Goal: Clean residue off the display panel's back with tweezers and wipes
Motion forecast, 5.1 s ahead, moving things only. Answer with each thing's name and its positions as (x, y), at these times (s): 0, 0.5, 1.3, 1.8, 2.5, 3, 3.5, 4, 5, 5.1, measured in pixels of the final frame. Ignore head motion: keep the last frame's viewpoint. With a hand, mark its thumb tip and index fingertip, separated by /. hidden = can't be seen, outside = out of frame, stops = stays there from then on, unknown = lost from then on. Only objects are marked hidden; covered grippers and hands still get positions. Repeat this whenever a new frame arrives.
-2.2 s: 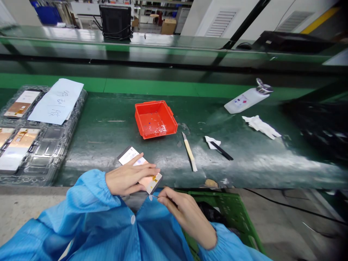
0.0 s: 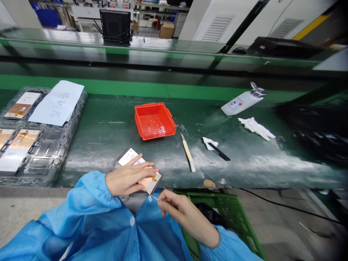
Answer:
metal tweezers: (160, 202) (160, 201) (165, 201) (165, 202) (166, 199) (172, 198) (173, 199) (172, 198) (165, 207) (165, 208)
left hand: (146, 187)/(160, 172) (148, 186)/(160, 173) (154, 185)/(159, 172) (154, 185)/(158, 174) (155, 186)/(158, 180) (154, 186)/(159, 181) stops
right hand: (158, 199)/(162, 210) (159, 199)/(162, 210) (163, 200)/(165, 210) (167, 198)/(160, 203) (166, 197)/(162, 204) (168, 199)/(166, 200) (172, 198)/(169, 198) (176, 200)/(167, 193) (167, 203)/(164, 209) (167, 203)/(165, 208)

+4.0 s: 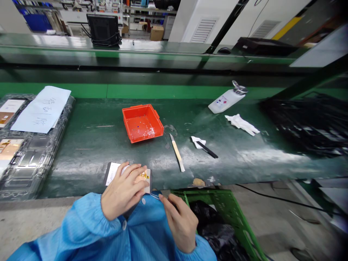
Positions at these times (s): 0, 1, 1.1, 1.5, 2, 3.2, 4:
metal tweezers: (163, 199) (154, 210) (154, 210) (154, 211) (157, 206) (162, 207) (160, 212)
left hand: (143, 189)/(149, 185) (143, 189)/(149, 185) (143, 189)/(149, 185) (144, 189)/(149, 185) (145, 191)/(153, 191) (149, 190)/(151, 197) (139, 188)/(152, 181)
right hand: (166, 202)/(157, 195) (156, 205)/(155, 212) (156, 205)/(155, 211) (156, 206)/(154, 211) (155, 205)/(155, 206) (157, 204)/(157, 208) (156, 211)/(155, 207)

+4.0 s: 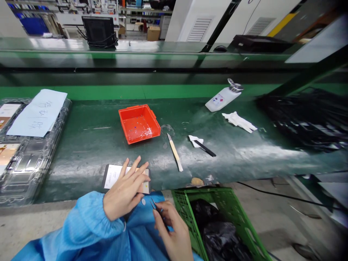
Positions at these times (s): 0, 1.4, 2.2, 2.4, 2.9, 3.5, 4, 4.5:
metal tweezers: (158, 212) (157, 208) (154, 205) (152, 207) (153, 207) (153, 205) (153, 204) (155, 202)
left hand: (137, 189)/(149, 181) (138, 189)/(149, 181) (142, 189)/(147, 185) (143, 192)/(149, 190) (142, 193)/(153, 191) (136, 190)/(145, 181) stops
right hand: (155, 212)/(153, 207) (154, 209)/(152, 206) (153, 203)/(152, 205) (153, 202)/(151, 209) (151, 203)/(150, 207) (154, 198)/(147, 203) (155, 198)/(149, 204) (151, 198)/(151, 202)

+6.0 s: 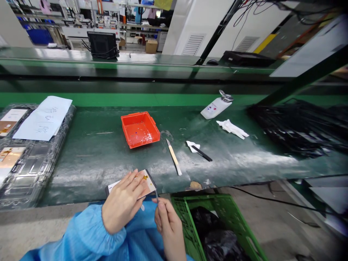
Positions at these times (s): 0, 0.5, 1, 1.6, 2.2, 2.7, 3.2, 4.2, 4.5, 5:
left hand: (142, 192)/(148, 183) (145, 194)/(149, 180) (146, 193)/(149, 181) (146, 193)/(150, 180) (144, 194)/(150, 179) (134, 197)/(146, 187) stops

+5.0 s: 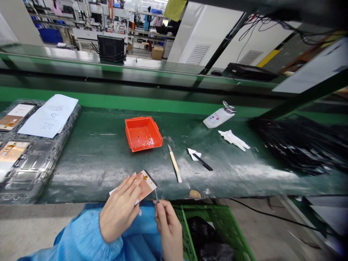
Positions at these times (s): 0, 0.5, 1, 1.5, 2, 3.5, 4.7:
metal tweezers: (158, 203) (163, 206) (166, 204) (164, 205) (165, 204) (163, 206) (157, 207)
left hand: (134, 199)/(146, 186) (133, 200)/(145, 186) (133, 201)/(145, 188) (134, 201)/(145, 190) (136, 201)/(146, 191) (136, 201)/(146, 193) (139, 196)/(148, 184)
right hand: (159, 203)/(154, 206) (159, 205)/(160, 202) (164, 206)/(162, 200) (165, 202)/(163, 208) (166, 205)/(162, 209) (164, 206)/(163, 214) (158, 207)/(158, 218)

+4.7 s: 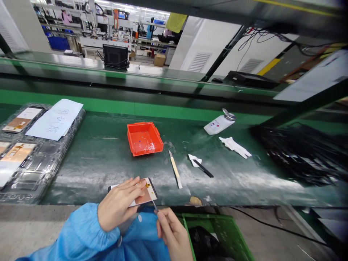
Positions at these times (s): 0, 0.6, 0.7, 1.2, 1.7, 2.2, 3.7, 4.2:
phone display panel with white and copper back: (133, 194) (133, 192) (134, 191) (134, 191) (136, 186) (136, 176) (140, 169) (140, 170)
metal tweezers: (157, 212) (157, 209) (157, 208) (156, 209) (158, 202) (159, 190) (161, 181) (160, 182)
left hand: (139, 200)/(148, 188) (139, 201)/(145, 196) (139, 200)/(145, 194) (137, 199)/(146, 192) (140, 193)/(148, 186) (127, 179)/(138, 172) (132, 173)/(142, 168) (132, 174)/(142, 167)
right hand: (158, 212)/(157, 223) (159, 210)/(156, 216) (157, 210)/(156, 215) (157, 209)/(155, 216) (160, 202)/(156, 208) (161, 191)/(158, 198) (162, 182)/(160, 188) (161, 183)/(160, 190)

